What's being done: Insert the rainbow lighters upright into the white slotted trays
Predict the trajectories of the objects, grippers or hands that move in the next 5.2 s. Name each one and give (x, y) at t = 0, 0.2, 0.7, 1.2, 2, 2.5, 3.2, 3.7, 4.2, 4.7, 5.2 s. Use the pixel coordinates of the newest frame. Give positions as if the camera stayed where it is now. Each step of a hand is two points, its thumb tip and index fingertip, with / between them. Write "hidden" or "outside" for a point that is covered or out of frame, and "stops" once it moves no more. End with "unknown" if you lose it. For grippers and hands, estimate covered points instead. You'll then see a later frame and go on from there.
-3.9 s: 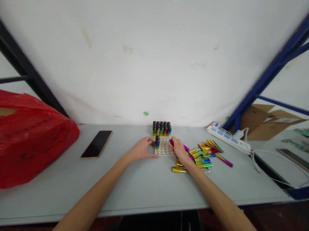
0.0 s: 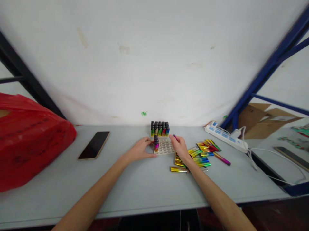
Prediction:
magenta and gold lighter: (175, 138) (174, 139) (166, 143) (159, 148) (156, 149) stops
gold lighter: (192, 150) (192, 150) (192, 150) (192, 150) (192, 150) (188, 145) (176, 140) (174, 139) (171, 139) (162, 142) (160, 141)
right hand: (169, 135)/(174, 144) (169, 136)/(173, 144) (161, 142)/(165, 147) (156, 151)/(158, 150) (192, 144)/(187, 143) (188, 146)/(187, 146) (174, 134)/(174, 141) (170, 136)/(174, 146) (166, 137)/(168, 144) (161, 142)/(162, 144) (161, 143)/(161, 144)

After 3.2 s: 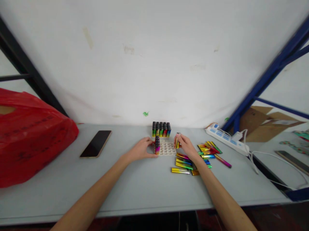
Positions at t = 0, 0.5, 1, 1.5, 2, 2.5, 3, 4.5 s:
gold lighter: (178, 141) (175, 139) (173, 140) (163, 142) stops
right hand: (176, 134)/(175, 141) (171, 137)/(176, 147) (168, 138)/(169, 144) (162, 143)/(163, 144) (162, 143)/(162, 144) (161, 142)/(162, 143) (183, 143)/(180, 143) (170, 134)/(172, 143)

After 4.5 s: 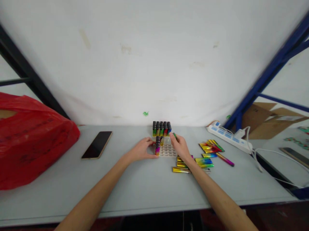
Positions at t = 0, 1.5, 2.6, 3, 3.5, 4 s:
green and gold lighter: (176, 137) (167, 142) (162, 142) stops
green and gold lighter: hidden hidden hidden hidden (190, 149) (175, 132)
silver and gold lighter: (181, 170) (181, 170) (181, 170) (183, 165) (186, 161) (186, 161)
right hand: (170, 134)/(173, 143) (164, 141)/(167, 145) (186, 145)/(192, 154) (183, 167)/(179, 155) (186, 149)/(183, 148) (172, 128)/(173, 134)

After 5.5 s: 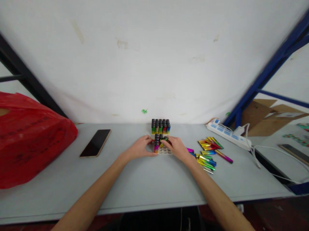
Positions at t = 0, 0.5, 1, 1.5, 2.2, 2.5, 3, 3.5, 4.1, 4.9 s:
blue and gold lighter: hidden hidden hidden hidden (180, 131) (174, 135) (171, 140) (172, 139) (165, 144) (161, 145)
right hand: (160, 140)/(164, 145) (159, 143)/(163, 143) (175, 147)/(176, 147) (187, 154)/(186, 151) (177, 131)/(177, 130) (172, 130)/(172, 137) (164, 136)/(170, 144) (166, 136)/(168, 142) (162, 144)/(169, 149) (185, 154)/(185, 152)

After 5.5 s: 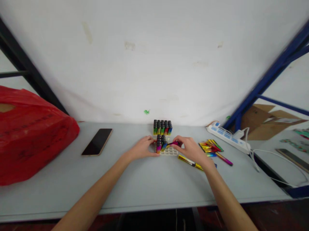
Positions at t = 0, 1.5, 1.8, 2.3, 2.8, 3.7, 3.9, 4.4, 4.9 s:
magenta and gold lighter: (175, 144) (173, 142) (174, 140) (170, 145) (165, 148) stops
silver and gold lighter: (186, 160) hidden hidden hidden hidden (183, 156) (184, 147) (179, 134) (175, 138)
right hand: (171, 145)/(173, 145) (171, 136)/(174, 146) (174, 132)/(169, 144) (164, 146)/(165, 146) (162, 149)/(166, 151) (183, 158)/(181, 156) (184, 150)/(183, 150) (178, 127)/(176, 134) (175, 130)/(176, 142)

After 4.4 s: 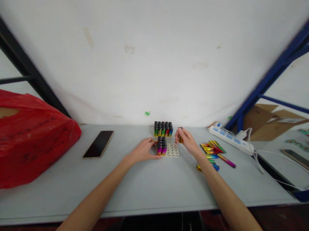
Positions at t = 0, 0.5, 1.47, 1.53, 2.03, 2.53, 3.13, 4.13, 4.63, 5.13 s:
silver and gold lighter: (180, 135) (176, 139) (175, 141) (175, 140) (170, 142) stops
red and gold lighter: hidden hidden hidden hidden hidden hidden (216, 147) (184, 131) (180, 136) (179, 138)
right hand: (179, 129)/(177, 136) (176, 131)/(177, 144) (175, 133)/(173, 146) (176, 133)/(171, 143) (170, 139)/(170, 139) (168, 143)/(167, 139) (210, 146)/(211, 144) (183, 128)/(182, 131) (175, 132)/(177, 141) (175, 135)/(178, 144)

